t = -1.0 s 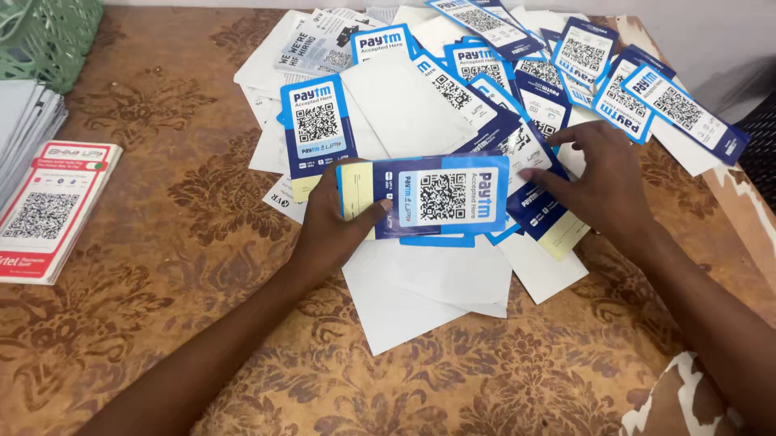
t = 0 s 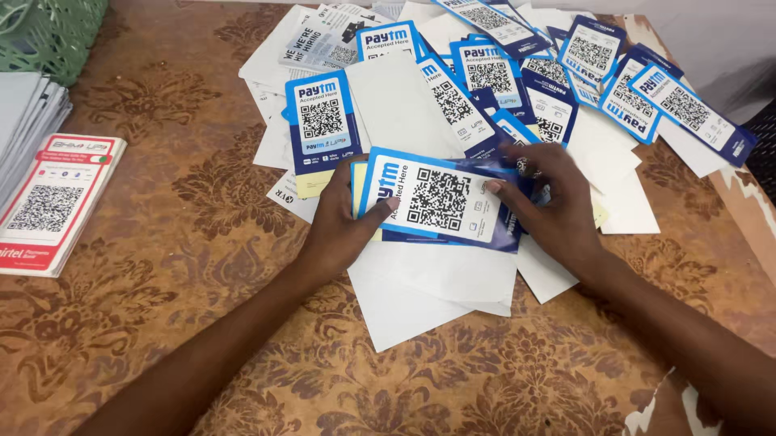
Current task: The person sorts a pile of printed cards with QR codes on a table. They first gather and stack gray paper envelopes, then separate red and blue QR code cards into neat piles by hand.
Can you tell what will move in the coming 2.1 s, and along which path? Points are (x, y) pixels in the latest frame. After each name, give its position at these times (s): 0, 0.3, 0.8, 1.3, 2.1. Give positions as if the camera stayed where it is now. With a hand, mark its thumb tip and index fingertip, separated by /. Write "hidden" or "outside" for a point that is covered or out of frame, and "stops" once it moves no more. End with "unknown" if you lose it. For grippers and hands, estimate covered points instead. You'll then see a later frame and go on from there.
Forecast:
stack of blue Paytm QR cards: (430, 208) (448, 183) (440, 193) (423, 188) (412, 199)
blue Paytm QR card: (444, 200) (450, 187) (440, 196) (423, 186) (410, 204)
blue Paytm QR card with yellow tab: (521, 136) (521, 136) (521, 136) (539, 180) (470, 182)
left hand: (396, 198)/(380, 159) (396, 202)/(368, 149) (395, 203)/(378, 159) (385, 191)/(371, 161) (382, 188)/(377, 158)
right hand: (492, 187)/(501, 150) (502, 192)/(517, 159) (495, 191)/(516, 144) (558, 220)/(590, 162) (517, 180)/(512, 149)

